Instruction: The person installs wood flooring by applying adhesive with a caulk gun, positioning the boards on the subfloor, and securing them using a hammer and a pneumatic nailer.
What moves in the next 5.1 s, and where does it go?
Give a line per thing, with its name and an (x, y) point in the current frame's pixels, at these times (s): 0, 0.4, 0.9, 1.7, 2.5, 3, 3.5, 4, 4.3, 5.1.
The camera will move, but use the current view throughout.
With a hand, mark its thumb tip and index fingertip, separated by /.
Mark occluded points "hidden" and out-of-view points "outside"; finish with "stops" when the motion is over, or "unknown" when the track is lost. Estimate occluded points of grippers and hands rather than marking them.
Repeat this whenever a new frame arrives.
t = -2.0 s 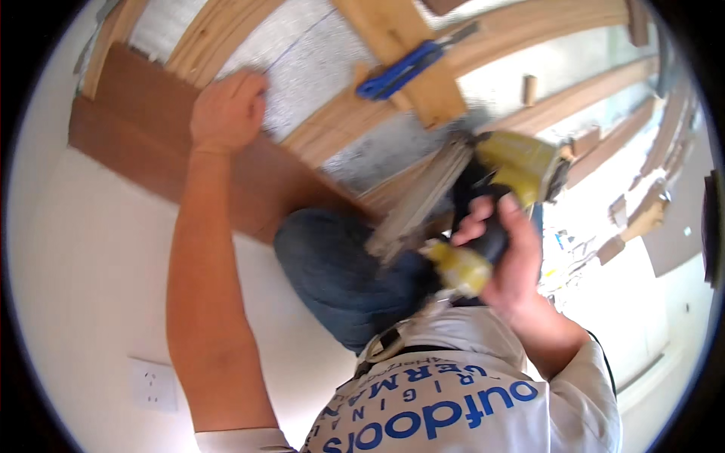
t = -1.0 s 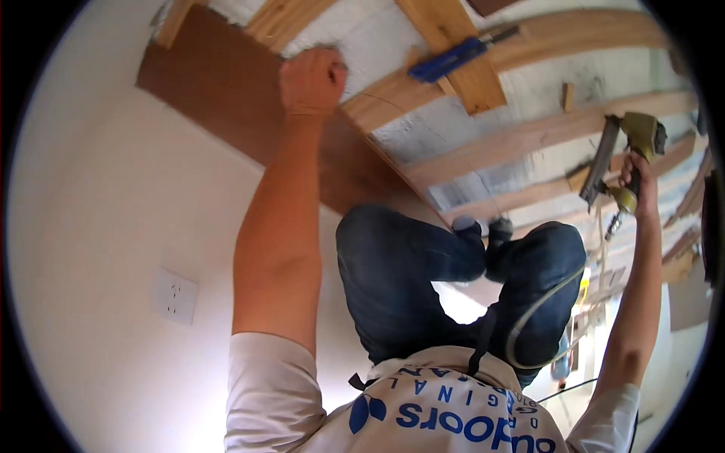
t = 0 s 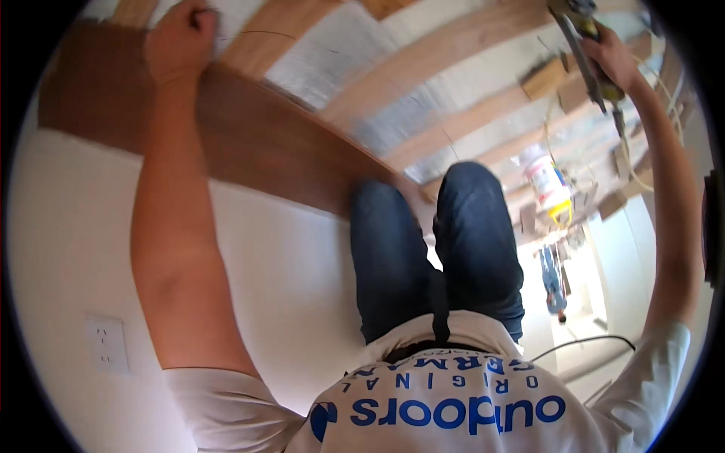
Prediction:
yellow pneumatic nail gun: (589, 48) (589, 37) (398, 158) (363, 171) (373, 179) (380, 178) (370, 170) (420, 202) (417, 198) (413, 200)
left hand: (205, 11)/(202, 7) (208, 1)/(206, 2) (211, 4)/(207, 2) (199, 5)/(199, 1) (189, 6)/(183, 0) (188, 4)/(180, 0) (206, 5)/(202, 0) (231, 18)/(221, 16) (345, 100)/(353, 100) (359, 97)/(366, 99)
right hand: (582, 38)/(581, 35) (588, 41)/(584, 34) (410, 171)/(401, 149) (349, 193)/(348, 165) (358, 200)/(358, 167) (360, 200)/(362, 176) (353, 193)/(354, 165) (417, 215)/(416, 190) (412, 214)/(408, 188) (405, 216)/(402, 193)

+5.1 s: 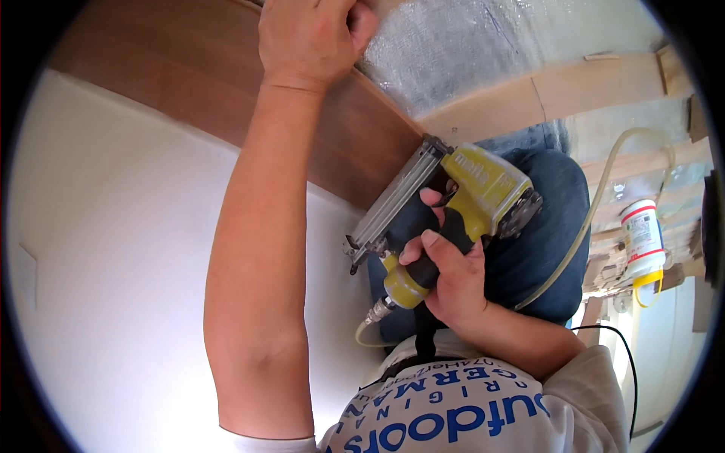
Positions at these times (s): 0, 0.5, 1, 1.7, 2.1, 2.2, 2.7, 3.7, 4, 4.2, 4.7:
yellow pneumatic nail gun: (451, 212) (454, 217) (460, 224) (466, 230) (461, 227) (461, 226) (481, 247) hidden hidden hidden hidden
left hand: (359, 2)/(367, 0) outside outside outside outside outside outside (334, 5)/outside (347, 8)/(344, 0) (355, 2)/outside unknown
right hand: (427, 237)/(434, 195) (435, 236)/(440, 198) (453, 242)/(456, 199) (459, 252)/(462, 210) (451, 245)/(458, 202) (451, 244)/(457, 200) (473, 255)/(473, 232) unknown

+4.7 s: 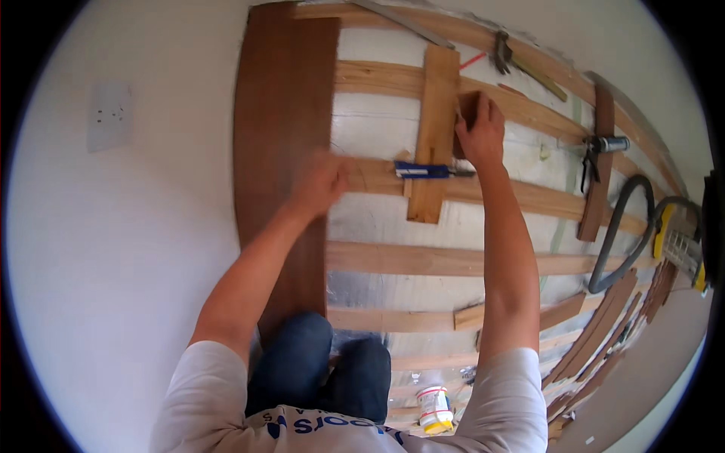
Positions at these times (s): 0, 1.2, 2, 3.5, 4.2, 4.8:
small brown flooring piece: (469, 110) (427, 65) (426, 67) (487, 196) (393, 195) (293, 138)
caulk gun with blue and white tube: (606, 145) (606, 145) (606, 145) (602, 143) (650, 137) (665, 104)
left hand: (343, 175)/(345, 169) (329, 120)/(331, 112) (329, 117)/(329, 110) (547, 201)/(508, 167) (419, 226)/(416, 171) (335, 231)/(285, 222)
right hand: (464, 122)/(485, 97) (437, 114)/(446, 84) (438, 95)/(420, 57) (565, 167)/(584, 154) (663, 160)/(654, 155) unknown

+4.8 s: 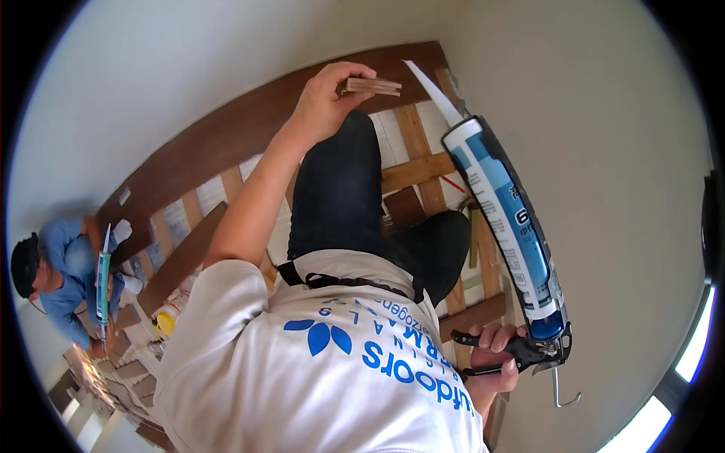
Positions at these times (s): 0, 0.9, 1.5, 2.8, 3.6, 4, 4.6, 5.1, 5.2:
small brown flooring piece: (370, 87) (373, 81) (360, 80) (387, 97) (356, 84) (367, 103) (415, 121) (458, 167) (469, 176)
caulk gun with blue and white tube: (515, 232) (492, 237) (496, 236) (508, 251) (509, 260) (513, 285) (479, 351) (472, 356) (471, 359)
left hand: (364, 92)/(370, 73) (351, 83)/(372, 65) (343, 87)/(361, 67) (358, 102)/(365, 74) (334, 94)/(339, 68) (350, 101)/(358, 83) (402, 110)/(417, 88) (439, 157)/(451, 135) (459, 172)/(470, 152)
right hand: (510, 366)/(519, 327) (506, 363)/(513, 321) (506, 362)/(514, 320) (532, 382)/(527, 345) (534, 387)/(525, 343) (547, 380)/(521, 345) (458, 353)/(468, 351) (440, 344)/(450, 347) (453, 333)/(461, 334)

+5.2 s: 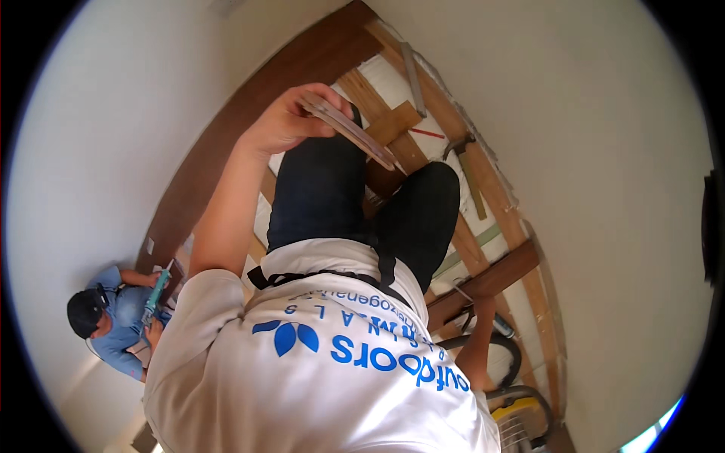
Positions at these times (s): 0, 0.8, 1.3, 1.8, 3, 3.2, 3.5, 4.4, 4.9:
small brown flooring piece: (349, 130) (399, 72) (377, 43) (379, 39) (372, 34) (373, 33) (371, 34) (377, 40) (368, 34)
caulk gun with blue and white tube: (498, 320) (446, 207) hidden hidden hidden hidden hidden hidden hidden
left hand: (333, 133)/(338, 105) (353, 60)/(354, 54) (312, 63)/(311, 62) stops
right hand: (473, 295)/(483, 294) (419, 83)/(414, 83) (388, 51)/(388, 53) (389, 45)/(388, 51) (374, 32)/(383, 30) (375, 31)/(381, 31) (376, 34)/(382, 33) (387, 49)/(390, 56) (373, 46)/(373, 31)

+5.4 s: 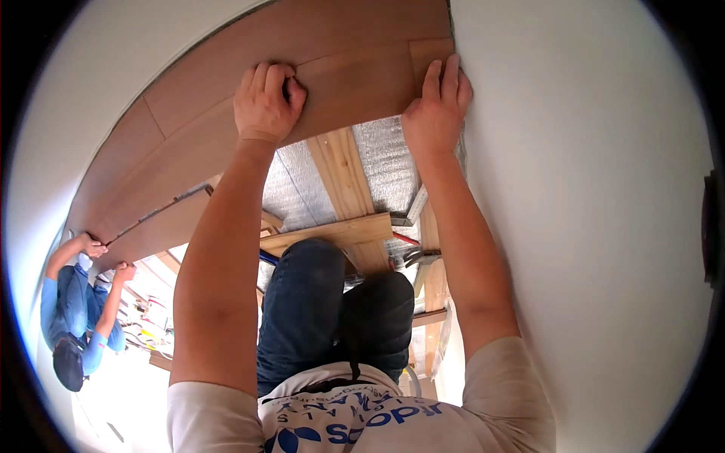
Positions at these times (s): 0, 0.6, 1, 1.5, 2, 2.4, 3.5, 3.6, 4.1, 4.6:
small brown flooring piece: (428, 62) (431, 61) (424, 61) (438, 74) (438, 74) (438, 74) (446, 102) stops
metal try square: (417, 205) (417, 205) (417, 205) (444, 156) (411, 199) (397, 215) stops
right hand: (426, 95)/(435, 64) (438, 79)/(428, 56) (425, 75)/(422, 71) (413, 179)/(434, 166) (422, 213)/(441, 195) (429, 140)/(433, 141) (451, 125)/(449, 127) (451, 122)/(447, 126) (456, 121)/(445, 133) (456, 124)/(446, 137)

